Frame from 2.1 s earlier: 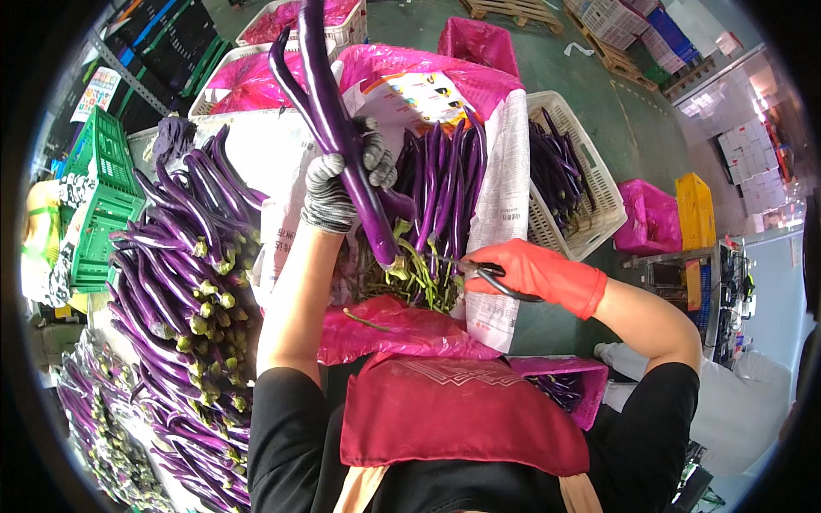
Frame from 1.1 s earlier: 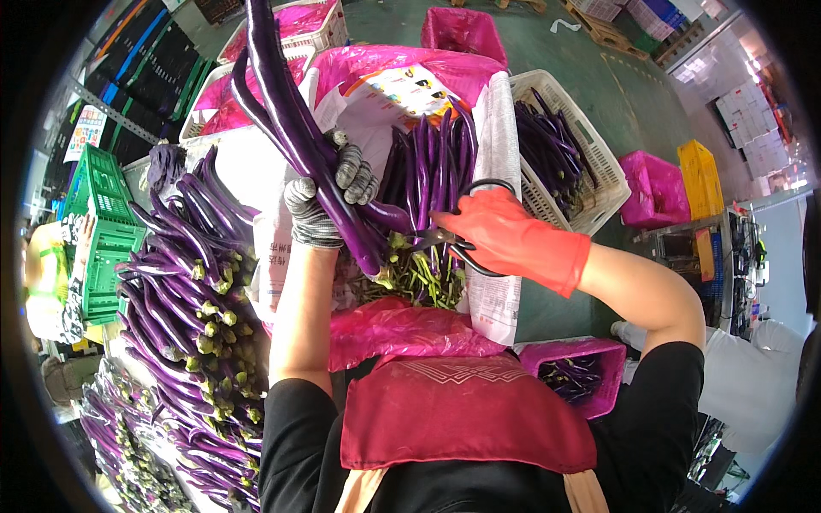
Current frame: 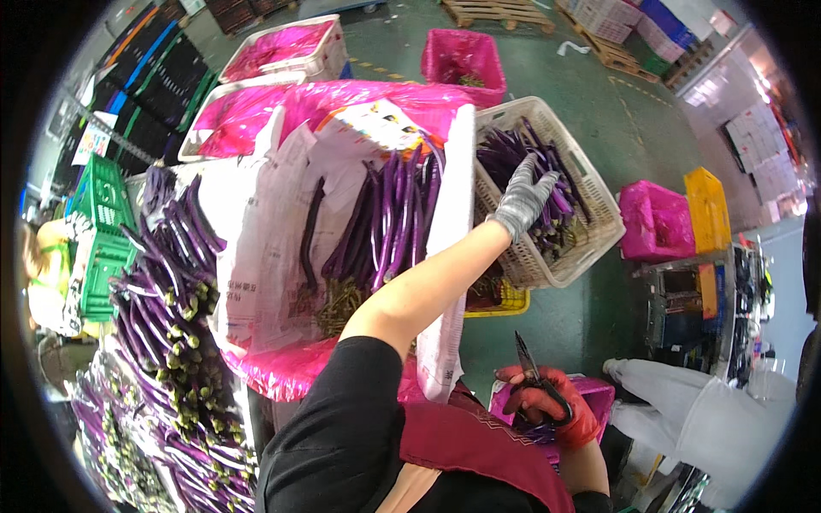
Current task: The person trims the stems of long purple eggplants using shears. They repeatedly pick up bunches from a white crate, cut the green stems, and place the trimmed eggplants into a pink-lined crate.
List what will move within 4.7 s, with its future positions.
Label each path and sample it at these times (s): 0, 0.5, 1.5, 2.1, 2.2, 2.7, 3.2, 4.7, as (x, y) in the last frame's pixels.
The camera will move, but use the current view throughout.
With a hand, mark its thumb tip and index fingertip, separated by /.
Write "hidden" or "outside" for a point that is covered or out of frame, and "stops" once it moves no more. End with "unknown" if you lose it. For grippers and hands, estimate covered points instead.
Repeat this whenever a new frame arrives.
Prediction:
black-handled shears: (535, 378) (460, 344) (466, 338) (462, 331) (463, 319) (400, 287) (439, 259) (518, 296)
dark purple eggplant: (309, 233) (310, 232) (345, 223) hidden hidden hidden hidden hidden
bunch of purple eggplants: hidden hidden hidden (346, 212) (357, 198) (362, 192) (379, 185) (352, 236)
left hand: (545, 174)/(527, 156) (306, 265)/(296, 261) (373, 249)/(361, 245) (357, 260)/(372, 239) (375, 255)/(382, 231) (381, 247)/(385, 242) (392, 260)/(399, 234) (335, 241)/(323, 212)
right hand: (523, 392)/(510, 381) (453, 364)/(441, 353) (457, 350)/(447, 336) (445, 336)/(441, 314) (440, 320)/(445, 290) (373, 295)/(383, 243) (406, 270)/(426, 229) (510, 300)/(519, 278)

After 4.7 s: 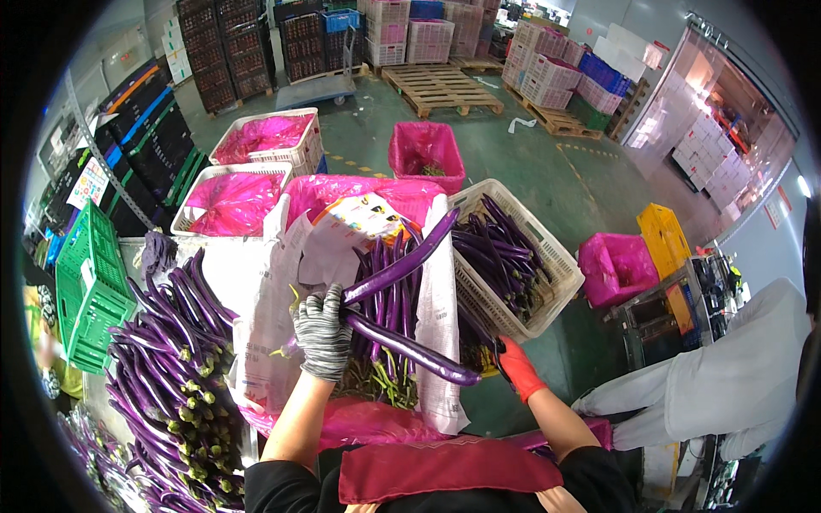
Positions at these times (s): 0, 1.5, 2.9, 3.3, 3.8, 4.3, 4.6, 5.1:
black-handled shears: (498, 350) (527, 343) (573, 332) (563, 342) (555, 315) (518, 320) (532, 362) (467, 352)
bunch of purple eggplants: (359, 305) (410, 278) (466, 307) (455, 280) (461, 273) (424, 283) (374, 275) (347, 278)
long purple eggplant: hidden (487, 297) (554, 293) (545, 304) (526, 268) hidden hidden hidden
left hand: (344, 310)/(335, 285) (422, 297)/(429, 292) (482, 319)/(476, 318) (467, 276)/(463, 278) (465, 289)/(468, 274) (442, 294)/(443, 275) (377, 279)/(382, 249) (354, 275)/(356, 256)
right hand: (492, 354)/(496, 335) (513, 360)/(494, 335) (558, 336)/(562, 312) (550, 346)/(554, 323) (535, 320)/(541, 288) (496, 333)/(493, 295) (523, 348)/(505, 337) (460, 365)/(455, 343)

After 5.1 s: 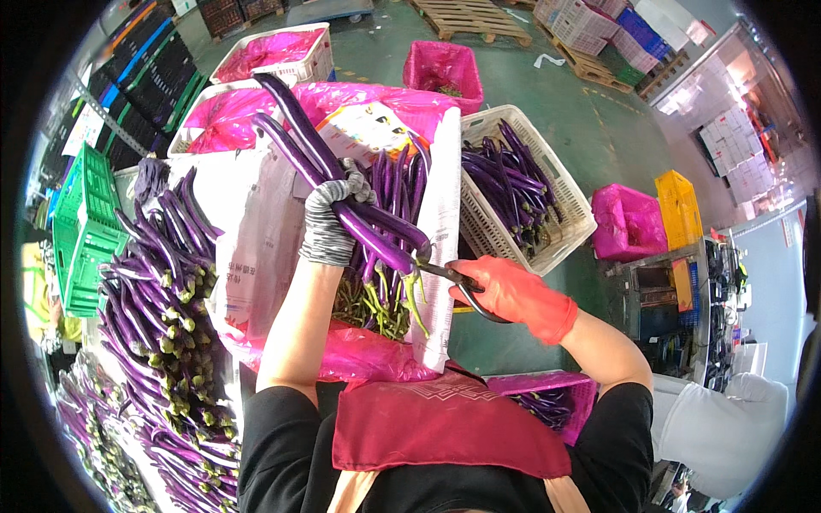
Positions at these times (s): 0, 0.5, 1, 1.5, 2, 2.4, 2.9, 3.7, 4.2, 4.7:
black-handled shears: (464, 285) (452, 294) (472, 341) (517, 349) (500, 327) (488, 327) (488, 323) (437, 279) (431, 286) (462, 291)
bunch of purple eggplants: (336, 190) (316, 179) (456, 168) hidden hidden hidden hidden hidden hidden hidden
bunch of purple eggplants: hidden hidden hidden hidden hidden (394, 230) (376, 230) (372, 197) (364, 202) (382, 202)
left hand: (345, 186)/(349, 165) (334, 185)/(335, 161) (477, 168)/(472, 164) (457, 129)/(453, 127) (396, 249)/(369, 225) (401, 269)/(381, 246) (383, 252)/(386, 237) (361, 231)/(413, 199) (376, 220)/(395, 205) (399, 233)/(409, 211)
right hand: (455, 298)/(452, 273) (443, 315)/(428, 286) (464, 355)/(456, 331) (504, 356)/(498, 342) (487, 334)/(484, 321) (475, 334)/(475, 319) (472, 329)/(470, 309) (408, 286)/(418, 252) (419, 292)/(421, 246) (426, 297)/(434, 254)

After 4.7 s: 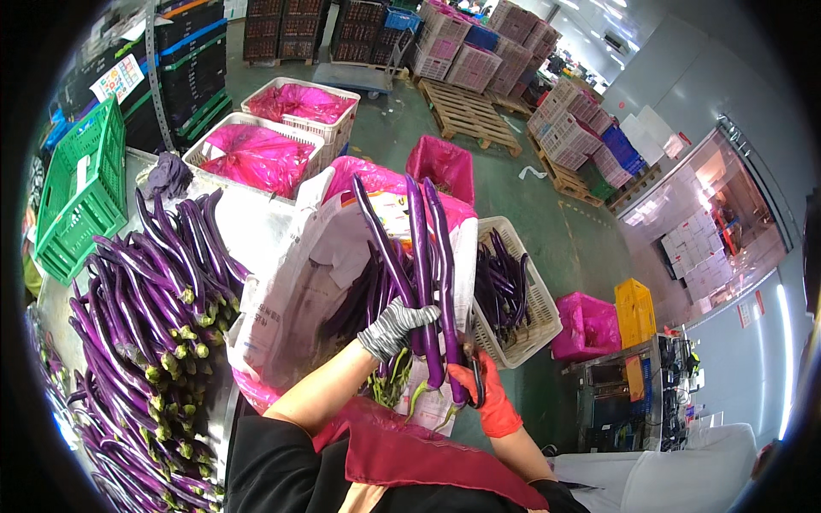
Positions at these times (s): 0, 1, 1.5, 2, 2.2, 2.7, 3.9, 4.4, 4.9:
black-handled shears: (475, 366) (481, 354) (483, 344) (480, 337) (482, 338) (455, 347) (518, 390) (495, 340) (486, 364)
bunch of purple eggplants: (421, 285) (446, 278) (447, 279) (442, 280) (442, 283) (425, 281) (392, 305) (379, 296) (418, 269)
long purple eggplant: hidden hidden hidden hidden hidden hidden (496, 358) (463, 340) hidden
left hand: (438, 313)/(441, 297) (423, 300)/(423, 288) (430, 306)/(426, 297) (415, 295)/(415, 285) (417, 300)/(410, 285) (433, 312)/(427, 289) (387, 297)/(406, 290) (380, 301)/(395, 278) (410, 273)/(430, 245)
right hand: (445, 368)/(453, 334) (459, 363)/(454, 336) (464, 353)/(458, 325) (461, 344)/(456, 316) (461, 345)/(458, 317) (433, 350)/(442, 320) (505, 386)/(505, 369) (485, 337)/(492, 320) (481, 382)/(471, 348)

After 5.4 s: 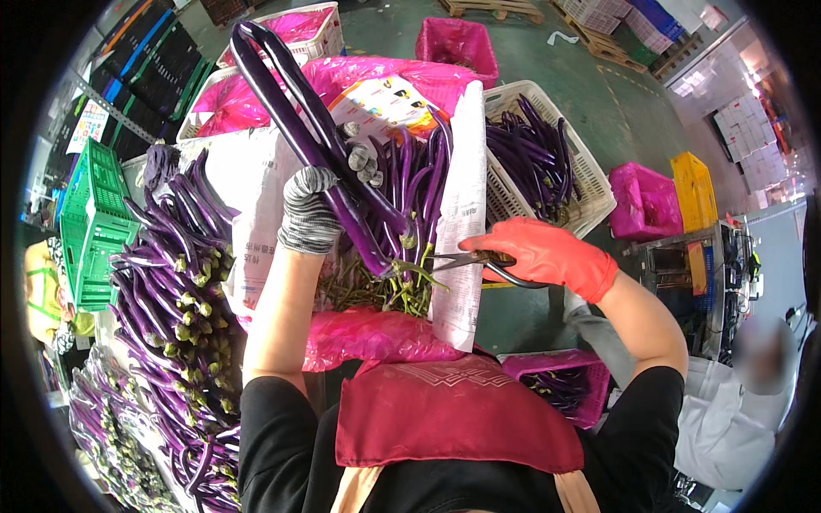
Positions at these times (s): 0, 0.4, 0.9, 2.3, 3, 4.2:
black-handled shears: (485, 260) (447, 253) (458, 314) (492, 305) (464, 232) (480, 265)
bunch of purple eggplants: (327, 156) (353, 145) (453, 135) hidden hidden hidden
long purple eggplant: hidden hidden hidden (402, 186) (392, 171) (367, 187)
left hand: (326, 176)/(360, 129) (369, 176)/(393, 138) (472, 136)/(471, 144) (410, 214)/(399, 210) (359, 134)/(389, 136) (380, 190)/(371, 190)
right hand: (488, 273)/(472, 247) (465, 260)/(458, 248) (471, 320)/(452, 307) (478, 316)/(472, 298) (451, 247)/(437, 215) (463, 269)/(465, 240)

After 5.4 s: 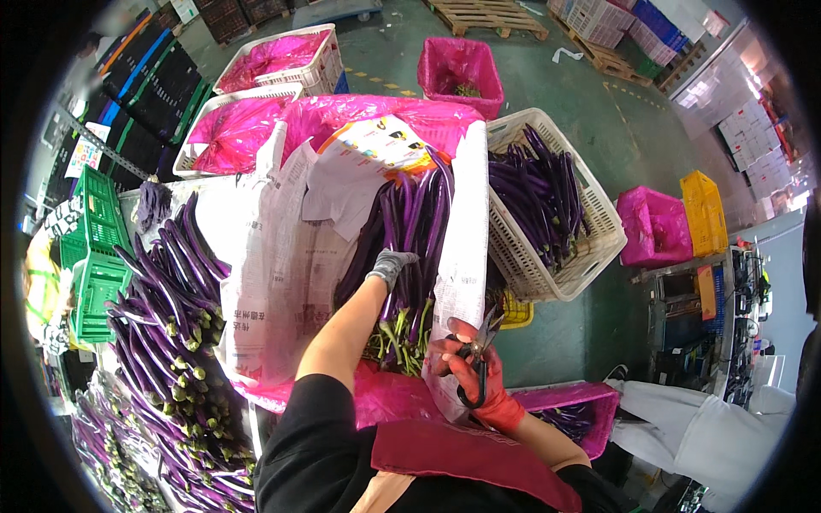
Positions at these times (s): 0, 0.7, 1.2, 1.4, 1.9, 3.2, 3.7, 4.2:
black-handled shears: (473, 354) (421, 273) (589, 263) (593, 291) (542, 323) (424, 304) (443, 276) (486, 330)
bunch of purple eggplants: (402, 244) (359, 192) (304, 162) (366, 190) (416, 243) (334, 245) (332, 243) (297, 238)
long purple eggplant: hidden (407, 184) (610, 170) (588, 209) (514, 280) hidden hidden hidden
left hand: (418, 256)/(404, 253) (381, 253)/(390, 234) (343, 233)/(331, 216) (337, 239)/(316, 204) (377, 265)/(364, 238) (338, 266)/(365, 244) (348, 270)/(367, 246) (323, 265)/(337, 238)
right hand: (452, 361)/(456, 324) (390, 289)/(408, 243) (552, 259)/(587, 211) (570, 288)/(587, 251) (536, 324)/(539, 301) (403, 314)/(398, 267) (411, 292)/(421, 238) (467, 351)/(464, 302)

